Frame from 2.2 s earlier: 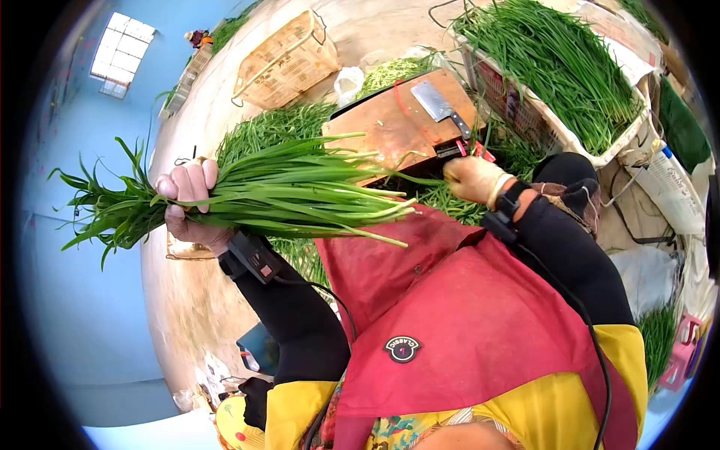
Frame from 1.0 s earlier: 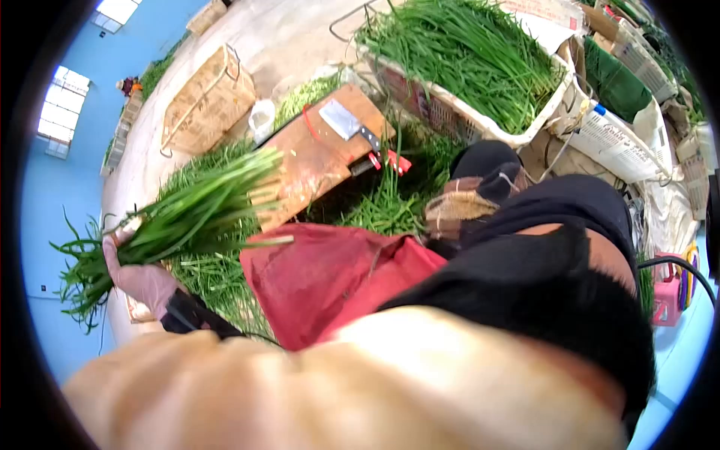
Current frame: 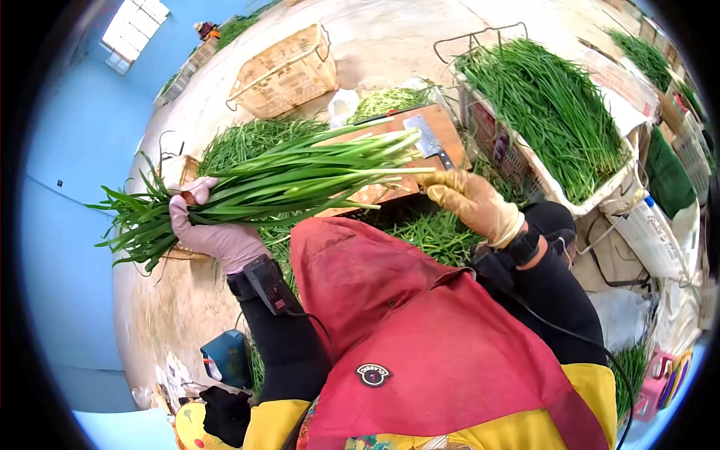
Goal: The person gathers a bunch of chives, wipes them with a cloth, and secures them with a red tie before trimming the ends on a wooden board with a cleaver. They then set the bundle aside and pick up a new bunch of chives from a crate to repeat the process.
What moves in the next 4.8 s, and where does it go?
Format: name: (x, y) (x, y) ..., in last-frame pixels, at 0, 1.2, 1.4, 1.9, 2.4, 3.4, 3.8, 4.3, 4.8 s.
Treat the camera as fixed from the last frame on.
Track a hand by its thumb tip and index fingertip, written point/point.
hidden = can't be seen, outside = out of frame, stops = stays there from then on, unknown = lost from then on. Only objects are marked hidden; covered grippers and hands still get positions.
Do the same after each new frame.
bunch of green chives: (257, 189) (254, 203) (255, 206) (258, 208) (262, 211) (259, 221) stops
left hand: (174, 196)/(181, 188) (222, 183)/(236, 187) (225, 185)/(236, 188) (229, 189)/(240, 193) (240, 193)/(250, 191) (234, 202)/(237, 185) (237, 201)/(242, 184) (247, 200)/(250, 181) (227, 199)/(232, 184)
right hand: (431, 188)/(418, 181) (352, 213)/(329, 203) (353, 215)/(341, 206) (355, 211)/(339, 189) (343, 212)/(334, 192) (343, 235)/(340, 226) (343, 235)/(339, 224) (354, 241)/(344, 234) (365, 219)/(359, 212)

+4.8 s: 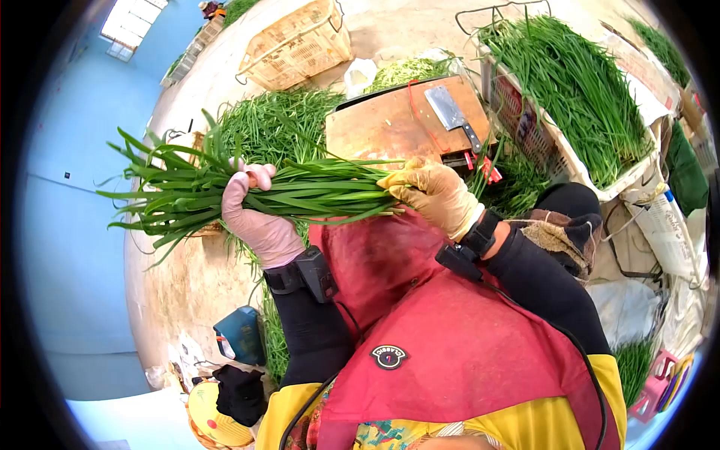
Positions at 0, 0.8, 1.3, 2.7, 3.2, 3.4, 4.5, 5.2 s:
bunch of green chives: (276, 191) (279, 196) (284, 193) (298, 192) (300, 191) (295, 194) (286, 202) (264, 219)
left hand: (237, 173)/(243, 156) (216, 194)/(220, 177) (240, 184)/(239, 171) (225, 177)/(231, 163) (232, 184)/(232, 166) (223, 189)/(222, 174) (220, 198)/(219, 191) (206, 230)/(198, 220)
right hand: (392, 193)/(385, 185) (403, 185)/(405, 154) (397, 177)/(397, 170) (448, 163)/(435, 171) (452, 153)/(439, 149) (475, 152)/(465, 158) (413, 172)/(409, 160) (467, 193)/(466, 182)

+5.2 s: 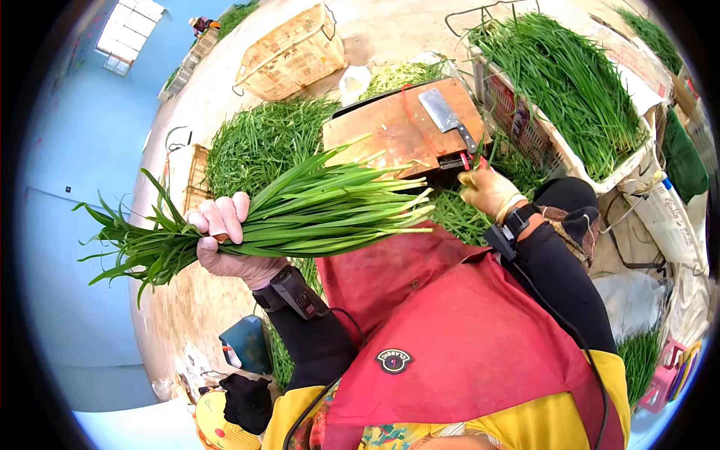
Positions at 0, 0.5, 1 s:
bunch of green chives: (264, 224) (286, 222) (288, 219)
left hand: (210, 236)/(201, 226) (254, 232)/(240, 213) (266, 233)/(257, 214)
right hand: (463, 192)/(462, 182) (372, 194)/(376, 194) (385, 208)/(382, 191)

